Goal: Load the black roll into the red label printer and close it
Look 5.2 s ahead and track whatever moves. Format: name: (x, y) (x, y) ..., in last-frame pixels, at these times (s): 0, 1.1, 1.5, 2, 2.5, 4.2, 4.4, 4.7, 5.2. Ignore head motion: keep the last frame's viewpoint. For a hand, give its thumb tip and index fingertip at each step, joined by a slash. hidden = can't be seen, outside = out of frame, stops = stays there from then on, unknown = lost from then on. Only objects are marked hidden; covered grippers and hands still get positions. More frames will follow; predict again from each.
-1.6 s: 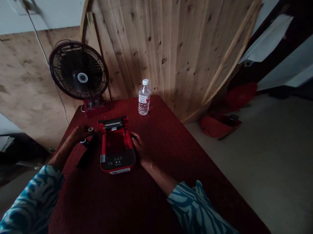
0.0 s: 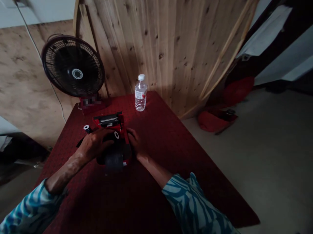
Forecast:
left hand: (112, 140)/(115, 133) (112, 155)/(116, 146) (111, 156)/(116, 154) (109, 167)/(116, 160) (109, 167)/(115, 160) (101, 153)/(104, 142) (101, 153)/(103, 142) (101, 152)/(103, 142) (114, 141)/(120, 140)
right hand: (128, 134)/(125, 129) (128, 134)/(125, 129) (128, 134)/(125, 129) (128, 116)/(124, 113) (127, 134)/(123, 133) (130, 134)/(128, 130) stops

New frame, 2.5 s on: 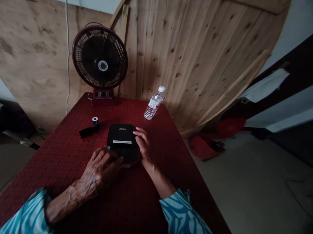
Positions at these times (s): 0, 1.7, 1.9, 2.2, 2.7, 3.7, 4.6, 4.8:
black roll with white core: (122, 140) (122, 140) (122, 140) (122, 140) (123, 138) (71, 122) hidden hidden
left hand: (116, 164)/(124, 159) (108, 147)/(109, 137) (108, 148)/(109, 137) (109, 147)/(109, 137) (122, 139)/(126, 140) (75, 122)/(70, 115) unknown

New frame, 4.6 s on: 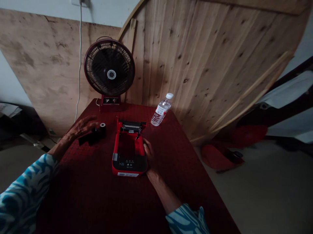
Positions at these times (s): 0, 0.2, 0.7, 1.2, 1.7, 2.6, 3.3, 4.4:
black roll with white core: (103, 128) (103, 128) (104, 130) (128, 147) (129, 147) (131, 147) (130, 144) (129, 143)

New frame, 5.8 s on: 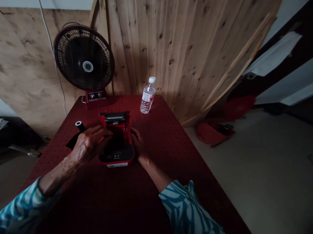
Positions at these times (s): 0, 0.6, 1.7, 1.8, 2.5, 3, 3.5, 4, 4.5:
left hand: (110, 137)/(111, 136) (116, 159)/(121, 158) (108, 164)/(116, 161) (109, 164)/(117, 161) (110, 165)/(117, 163) (109, 167)/(116, 164) (109, 168)/(116, 165) (107, 160)/(108, 143) (101, 147)/(100, 139)
right hand: (131, 134)/(128, 129) (134, 130)/(132, 126) (132, 116)/(127, 113) (132, 115)/(127, 112) (136, 133)/(129, 137) (136, 128)/(129, 128) (136, 134)/(129, 135) (136, 139)/(129, 139) (137, 138)/(132, 131)

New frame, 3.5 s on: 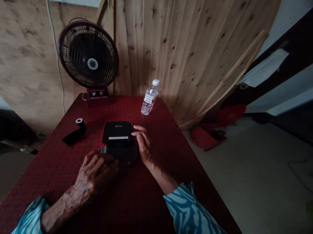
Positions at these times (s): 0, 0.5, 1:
left hand: (112, 167)/(119, 164) (110, 159)/(111, 141) (103, 146)/(102, 137)

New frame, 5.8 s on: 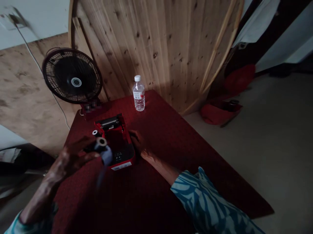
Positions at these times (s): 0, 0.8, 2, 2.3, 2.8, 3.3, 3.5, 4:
right hand: (131, 136)/(127, 132) (131, 136)/(126, 131) (123, 116)/(119, 113) (125, 118)/(120, 119) (129, 137)/(127, 136) (131, 138)/(126, 133) (134, 137)/(129, 132) (132, 137)/(129, 132)

